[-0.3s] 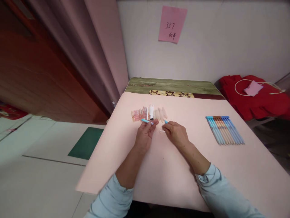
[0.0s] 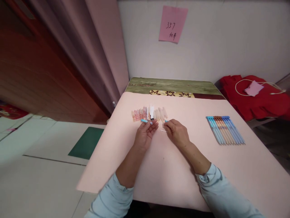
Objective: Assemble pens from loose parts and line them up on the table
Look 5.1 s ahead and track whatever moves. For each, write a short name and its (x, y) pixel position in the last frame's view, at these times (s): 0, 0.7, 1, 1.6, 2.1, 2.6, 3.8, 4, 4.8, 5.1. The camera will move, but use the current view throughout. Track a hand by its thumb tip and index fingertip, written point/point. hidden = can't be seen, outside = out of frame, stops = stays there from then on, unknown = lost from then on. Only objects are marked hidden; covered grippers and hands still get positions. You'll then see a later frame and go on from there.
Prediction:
blue pen upper barrel: (146, 122) (145, 121) (148, 121) (148, 121) (145, 121) (147, 121) (153, 123) (153, 124) (149, 122) (149, 122)
pale blue pen lower barrel with refill: (166, 132) (164, 131) (165, 130) (168, 129) (170, 129) (167, 127) (168, 127) (169, 129) (173, 127) (171, 127)
left hand: (151, 122)/(151, 121) (148, 121)/(149, 121) (149, 122)/(149, 121) (147, 122)/(148, 120) (145, 121)/(145, 120) (148, 122)/(149, 121) (157, 126)/(157, 124) (157, 126)/(157, 124) (152, 123)/(152, 122) (152, 123)/(152, 122)
right hand: (166, 126)/(165, 127) (163, 134)/(162, 135) (162, 131)/(161, 132) (163, 130)/(163, 131) (168, 129)/(166, 129) (165, 127)/(164, 128) (167, 127)/(168, 128) (166, 129)/(167, 128) (179, 119)/(179, 118) (171, 124)/(172, 125)

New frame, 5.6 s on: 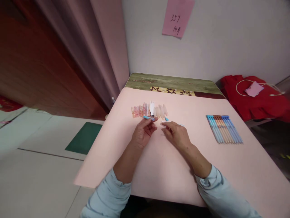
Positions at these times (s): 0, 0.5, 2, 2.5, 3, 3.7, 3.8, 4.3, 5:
blue pen upper barrel: (149, 118) (149, 118) (148, 119) (150, 119) (155, 122) (146, 117) stops
tiny metal spring: (162, 135) (161, 128) (163, 132) (162, 126) (162, 128) (158, 147) (158, 148) (154, 146) (164, 123)
left hand: (152, 119)/(152, 118) (152, 120)/(152, 119) (151, 119)/(151, 118) (153, 119)/(154, 119) (160, 124)/(158, 124) (146, 117)/(146, 117) (145, 117)/(146, 116) (148, 117)/(148, 117) (148, 117)/(149, 117)
right hand: (165, 129)/(162, 127) (166, 128)/(164, 130) (165, 135)/(166, 135) (164, 127)/(164, 128) (163, 128)/(163, 130) (160, 134)/(162, 135) (158, 146)/(160, 144) (159, 146)/(160, 146) (166, 126)/(167, 128)

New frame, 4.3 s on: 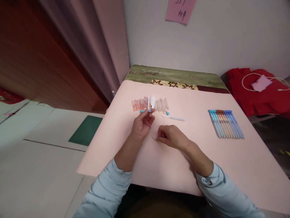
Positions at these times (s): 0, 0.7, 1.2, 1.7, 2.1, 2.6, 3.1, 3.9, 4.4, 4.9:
blue pen upper barrel: (145, 111) (146, 111) (156, 115) (158, 116) (142, 110) (143, 110) (149, 111) (153, 113) stops
pale blue pen lower barrel with refill: (174, 118) hidden hidden hidden (173, 117) (171, 116) (167, 120) (167, 121) (165, 120) (163, 119)
tiny metal spring: (155, 139) (164, 117) (164, 118) hidden hidden hidden hidden hidden hidden hidden
left hand: (148, 111)/(149, 110) (148, 111)/(150, 110) (157, 114)/(158, 116) (162, 117)/(162, 120) (145, 110)/(145, 110) (144, 109)/(146, 110) (152, 111)/(154, 112) (158, 113)/(158, 115) stops
right hand: (159, 139)/(160, 139) (167, 119)/(168, 121) (167, 119)/(167, 118) (164, 121)/(165, 120) (176, 115)/(176, 115) (175, 119)/(173, 118) (167, 122)/(165, 119) (165, 120)/(165, 119) (163, 121)/(165, 119) (166, 119)/(164, 126)

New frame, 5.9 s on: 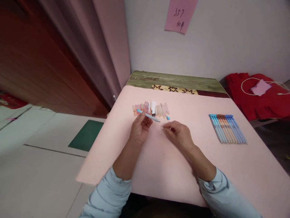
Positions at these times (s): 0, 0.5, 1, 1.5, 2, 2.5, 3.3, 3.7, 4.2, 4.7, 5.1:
blue pen upper barrel: (144, 113) (149, 114) (154, 114) (154, 114) (154, 116) (163, 127) (160, 120) (166, 117) (164, 122) (160, 124) (160, 124)
pale blue pen lower barrel with refill: (155, 119) (159, 126) (160, 129) (159, 129) (160, 131) (170, 143) (166, 131) (173, 127) (175, 126) (171, 127) (172, 128)
small blue pen end cap: (168, 118) (168, 118) (168, 118) (168, 118) (168, 118) (170, 122) (163, 124) (159, 125) (156, 124) (154, 122) (155, 122)
left hand: (146, 113)/(146, 114) (151, 116)/(153, 115) (156, 115)/(157, 116) (156, 116)/(157, 117) (156, 118)/(157, 118) (168, 132)/(167, 130) (164, 127)/(163, 123) (160, 125)/(158, 120) (157, 124)/(155, 121) (154, 123)/(154, 119) (156, 123)/(152, 116)
right hand: (166, 128)/(164, 128) (167, 124)/(166, 125) (170, 89)/(169, 90) (171, 88)/(170, 91) (174, 121)/(174, 122) (172, 123)/(172, 124) (165, 135)/(167, 131) (173, 129)/(172, 129) (178, 128)/(174, 125) (176, 129)/(172, 127) (175, 129)/(171, 128)

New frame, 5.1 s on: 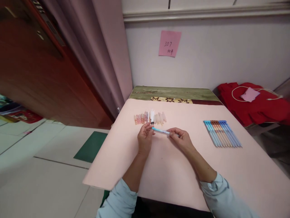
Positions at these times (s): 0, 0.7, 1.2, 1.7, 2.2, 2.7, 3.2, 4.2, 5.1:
blue pen upper barrel: (158, 130) (158, 131) (159, 127) (195, 116) (207, 123) (204, 123) (205, 126) stops
pale blue pen lower barrel with refill: (168, 133) (167, 135) (169, 132) (203, 124) (213, 131) (210, 130) (212, 138) stops
small blue pen end cap: (153, 128) (154, 129) (154, 125) (192, 111) (205, 118) (202, 119) stops
left hand: (154, 129)/(150, 123) (155, 130)/(152, 125) (155, 129)/(151, 122) (154, 127)/(152, 124) (154, 127)/(152, 124) (155, 127)/(153, 124) (155, 128)/(153, 124) (155, 130)/(154, 127) (155, 130)/(156, 131)
right hand: (170, 134)/(167, 133) (167, 136)/(168, 136) (167, 132)/(167, 132) (200, 124)/(200, 124) (211, 131)/(210, 132) (209, 130)/(208, 130) (209, 128)/(209, 130) (195, 126)/(196, 131) (176, 127)/(177, 129)

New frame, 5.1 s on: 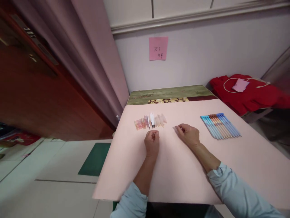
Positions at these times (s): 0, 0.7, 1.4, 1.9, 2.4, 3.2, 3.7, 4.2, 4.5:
left hand: (158, 133)/(158, 133) (158, 131)/(157, 132) (158, 130)/(158, 131) (158, 131)/(158, 132) (157, 132)/(158, 133) (152, 133)/(147, 132) (152, 134)/(148, 132) (150, 129)/(148, 130) (149, 127)/(148, 129)
right hand: (178, 127)/(179, 128) (174, 132)/(174, 134) (175, 132)/(175, 134) (175, 132)/(176, 135) (175, 131)/(176, 135) (175, 132)/(177, 136) (179, 130)/(180, 131) (178, 126)/(179, 128) (179, 112)/(176, 116)

